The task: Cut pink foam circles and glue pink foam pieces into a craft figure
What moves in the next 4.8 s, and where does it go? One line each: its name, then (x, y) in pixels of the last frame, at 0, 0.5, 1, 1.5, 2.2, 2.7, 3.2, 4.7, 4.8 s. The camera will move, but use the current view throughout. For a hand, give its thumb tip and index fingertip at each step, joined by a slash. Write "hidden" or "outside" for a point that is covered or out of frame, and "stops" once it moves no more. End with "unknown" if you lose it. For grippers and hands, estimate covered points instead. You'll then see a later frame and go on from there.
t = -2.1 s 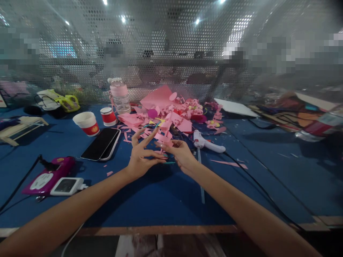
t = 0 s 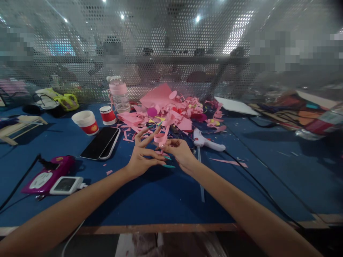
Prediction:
pink foam craft figure with round base: (163, 141) (163, 142) (163, 141) (169, 143) (169, 142) (169, 142) (175, 141) (166, 141) (166, 142)
left hand: (165, 161)/(164, 158) (165, 162)/(164, 159) (165, 161)/(163, 159) (164, 159)/(164, 157) (163, 159)/(163, 157) (164, 161)/(165, 151) (150, 140)/(152, 142) (158, 144)/(157, 157) (159, 144)/(157, 156)

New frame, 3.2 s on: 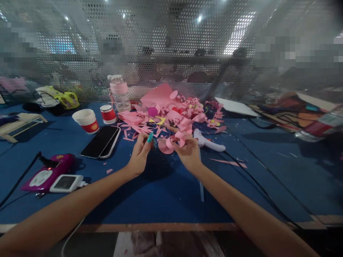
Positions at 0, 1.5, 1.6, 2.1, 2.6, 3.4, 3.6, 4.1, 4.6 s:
pink foam craft figure with round base: (176, 141) (166, 140) (166, 142) (168, 141) (168, 140) (160, 140) (159, 141) (163, 139) (167, 139)
left hand: (150, 139)/(153, 141) (159, 144)/(158, 156) (159, 144)/(157, 155) (162, 142)/(161, 157) (158, 143)/(160, 158) (159, 144)/(160, 153) (157, 145)/(157, 155) (161, 144)/(159, 159) (162, 144)/(161, 159)
right hand: (164, 142)/(169, 143) (159, 145)/(164, 145) (159, 145)/(165, 144) (160, 145)/(168, 146) (161, 144)/(166, 145) (159, 145)/(161, 142) (158, 146)/(162, 145) (160, 144)/(165, 145) (160, 143)/(166, 143)

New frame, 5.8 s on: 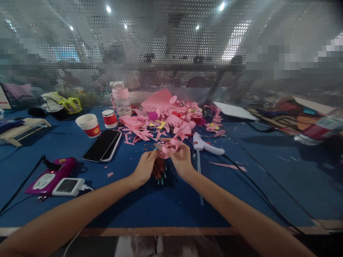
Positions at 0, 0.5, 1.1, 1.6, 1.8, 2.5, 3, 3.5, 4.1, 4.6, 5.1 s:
pink foam craft figure with round base: (170, 146) (166, 145) (163, 144) (166, 143) (168, 144) (164, 146) (166, 145) (170, 145) (163, 144) (163, 144) (166, 140)
left hand: (158, 147)/(162, 162) (161, 148)/(159, 161) (159, 148)/(158, 161) (160, 149)/(158, 161) (157, 148)/(159, 161) (158, 147)/(157, 160) (158, 147)/(156, 159) (157, 147)/(158, 161) (159, 149)/(159, 162) (160, 149)/(157, 161) (166, 151)/(164, 149)

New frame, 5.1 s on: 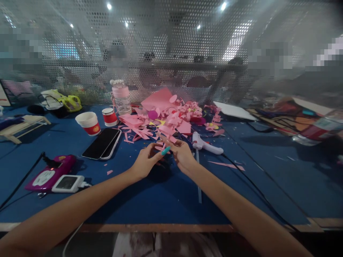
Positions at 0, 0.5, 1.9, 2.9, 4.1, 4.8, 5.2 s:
pink foam craft figure with round base: (166, 138) (166, 138) (165, 139) (160, 144) (160, 145) (162, 143) (163, 142)
left hand: (165, 150)/(164, 148) (166, 149)/(166, 148) (161, 157)/(157, 146) (162, 163)/(153, 163) (160, 164)/(156, 168) (162, 161)/(154, 157) (161, 158)/(154, 155)
right hand: (162, 140)/(162, 140) (163, 141)/(163, 140) (163, 142)/(166, 146) (158, 150)/(163, 153) (158, 150)/(165, 155) (160, 146)/(163, 148) (162, 144)/(165, 148)

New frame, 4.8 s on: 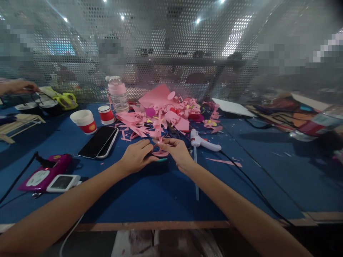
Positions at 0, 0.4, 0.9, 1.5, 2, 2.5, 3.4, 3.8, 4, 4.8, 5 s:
left hand: (159, 159)/(151, 155) (158, 155)/(151, 153) (159, 156)/(151, 153) (161, 154)/(160, 142) (157, 159)/(154, 134) (156, 158)/(155, 137) (155, 155)/(154, 135) (156, 155)/(156, 139) (156, 155)/(155, 136) (155, 153)/(152, 131) (155, 154)/(151, 131)
right hand: (157, 144)/(160, 146) (158, 142)/(162, 146) (159, 141)/(163, 148) (159, 142)/(160, 143) (163, 147)/(159, 148) (162, 150)/(160, 150) (157, 149)/(161, 149) (164, 153)/(163, 146) (166, 154)/(164, 146) (166, 151)/(165, 144) (166, 151)/(165, 144)

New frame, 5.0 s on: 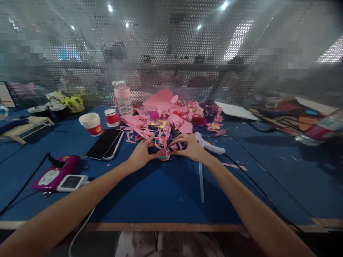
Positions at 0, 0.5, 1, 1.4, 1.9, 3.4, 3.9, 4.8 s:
left hand: (159, 156)/(156, 133) (163, 161)/(157, 131) (164, 162)/(151, 127) (164, 156)/(162, 147) (157, 144)/(156, 145) (160, 149)/(161, 146) (161, 150)/(164, 147) (161, 151)/(162, 141)
right hand: (171, 153)/(170, 146) (167, 155)/(166, 147) (167, 142)/(170, 145) (164, 143)/(167, 149) (166, 144)/(169, 152) (161, 155)/(165, 152) (164, 153)/(168, 157) (169, 149)/(171, 154)

